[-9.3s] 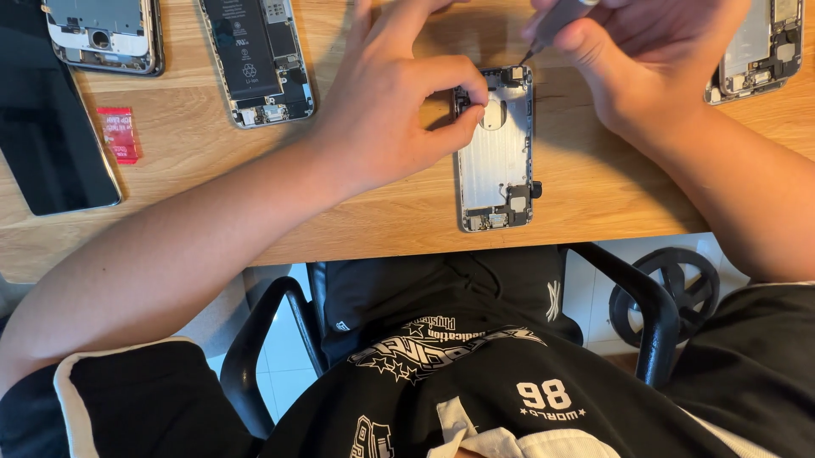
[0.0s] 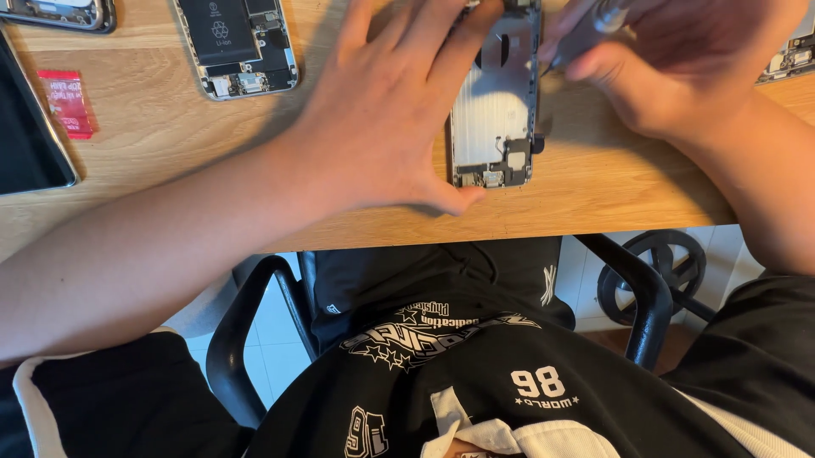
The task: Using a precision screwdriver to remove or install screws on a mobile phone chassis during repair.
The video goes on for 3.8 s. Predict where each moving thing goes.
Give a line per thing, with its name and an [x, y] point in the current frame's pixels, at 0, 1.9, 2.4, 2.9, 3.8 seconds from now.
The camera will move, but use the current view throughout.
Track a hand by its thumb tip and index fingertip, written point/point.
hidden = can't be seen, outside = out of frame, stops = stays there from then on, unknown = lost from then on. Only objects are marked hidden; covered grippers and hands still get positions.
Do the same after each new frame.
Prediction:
gray precision screwdriver: [591, 28] [578, 61] [575, 62] [567, 29] [559, 35]
left hand: [481, 198]/[486, 10] [496, 180]/[531, 13] [494, 179]/[530, 8] [504, 134]/[510, 50] [488, 154]/[500, 54]
right hand: [576, 61]/outside [602, 80]/[626, 31] [601, 49]/[622, 25] [554, 65]/[557, 44] [547, 70]/[553, 42]

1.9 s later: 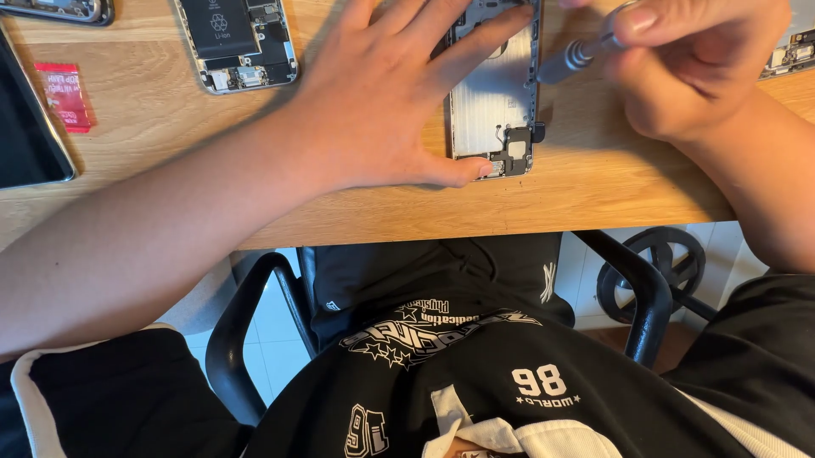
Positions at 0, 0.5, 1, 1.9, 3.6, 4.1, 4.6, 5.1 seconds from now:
gray precision screwdriver: [577, 56] [574, 56] [566, 23] [558, 29] [571, 35] [578, 41] [553, 92] [580, 112]
left hand: [495, 176]/[529, 7] [493, 176]/[528, 2] [503, 130]/[508, 44] [487, 150]/[499, 49] [493, 139]/[506, 55] [502, 76]/[498, 64] [483, 125]/[515, 21] [485, 188]/[518, 27]
right hand: [602, 74]/[626, 25] [600, 43]/[621, 19] [553, 59]/[556, 39] [546, 65]/[552, 36] [554, 69]/[565, 41] [563, 59]/outside [542, 124]/[583, 64] [592, 129]/[589, 123]

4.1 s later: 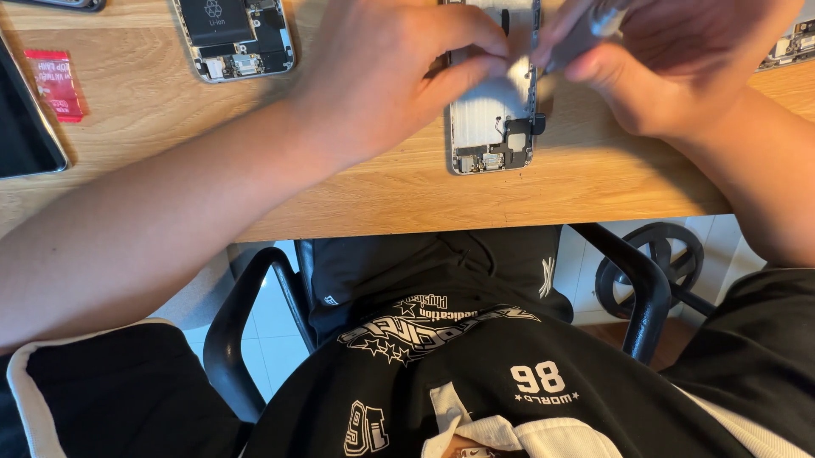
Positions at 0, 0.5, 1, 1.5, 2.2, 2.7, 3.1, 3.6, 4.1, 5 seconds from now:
gray precision screwdriver: [587, 29] [560, 82] [588, 102] [566, 96] [565, 97] [567, 98] [561, 100] [585, 23] [580, 39] [545, 123]
left hand: [508, 66]/[504, 53] [487, 116]/[522, 10] [489, 181]/[524, 17] [478, 192]/[510, 21] [480, 191]/[513, 14] [479, 190]/[517, 14] [481, 190]/[517, 12] [504, 150]/[520, 40] [496, 65]/[502, 53] [481, 84]/[494, 41]
right hand: [570, 49]/outside [547, 116]/[591, 53] [599, 121]/[596, 114] [554, 127]/[592, 85] [586, 80]/[585, 79] [580, 76]/[586, 84] [581, 101]/[586, 85] [557, 51]/[600, 12] [565, 59]/outside [564, 145]/[569, 133]

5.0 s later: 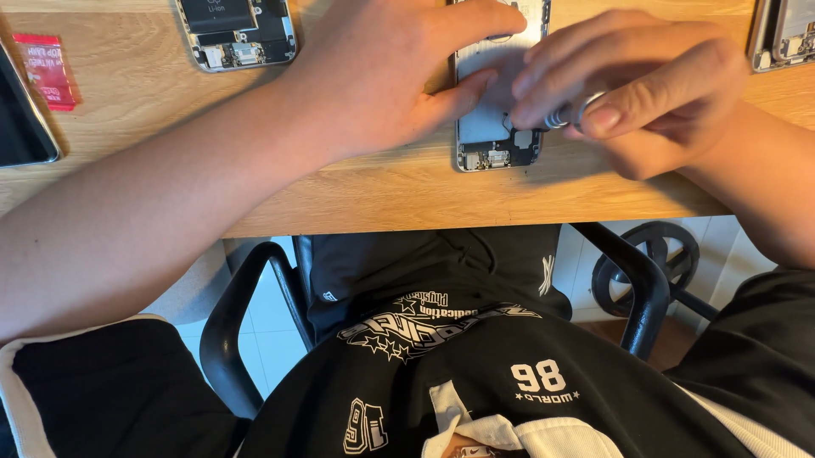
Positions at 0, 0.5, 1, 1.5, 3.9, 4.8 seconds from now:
gray precision screwdriver: [556, 118] [554, 114] [560, 103] [557, 100] [551, 120] [558, 122]
right hand: [575, 141]/[581, 130] [560, 119]/[577, 117] [553, 143]/[597, 100] [574, 111]/[586, 94] [540, 159]/[572, 115] [577, 135]/[584, 124]

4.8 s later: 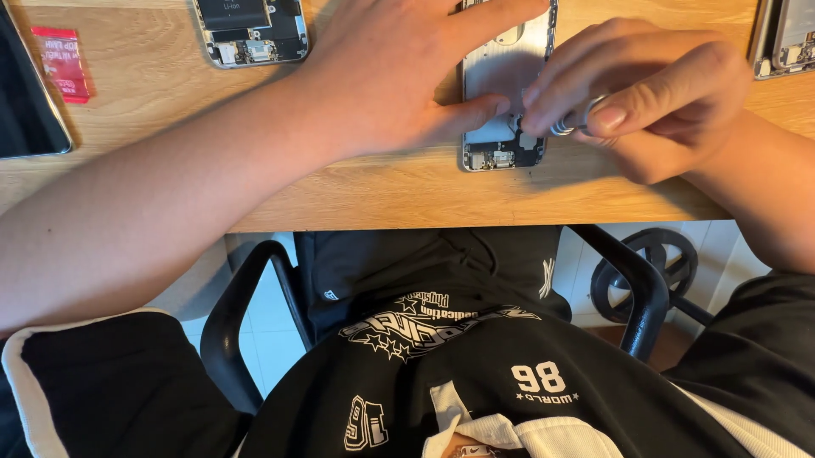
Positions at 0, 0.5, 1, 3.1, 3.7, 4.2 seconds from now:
gray precision screwdriver: [564, 123] [568, 119] [564, 122] [579, 93] [595, 125] [599, 104]
right hand: [583, 137]/[590, 126] [574, 139]/[594, 116] [558, 164]/[607, 124] [565, 122]/[611, 68] [601, 144]/[603, 128] [593, 138]/[632, 96]

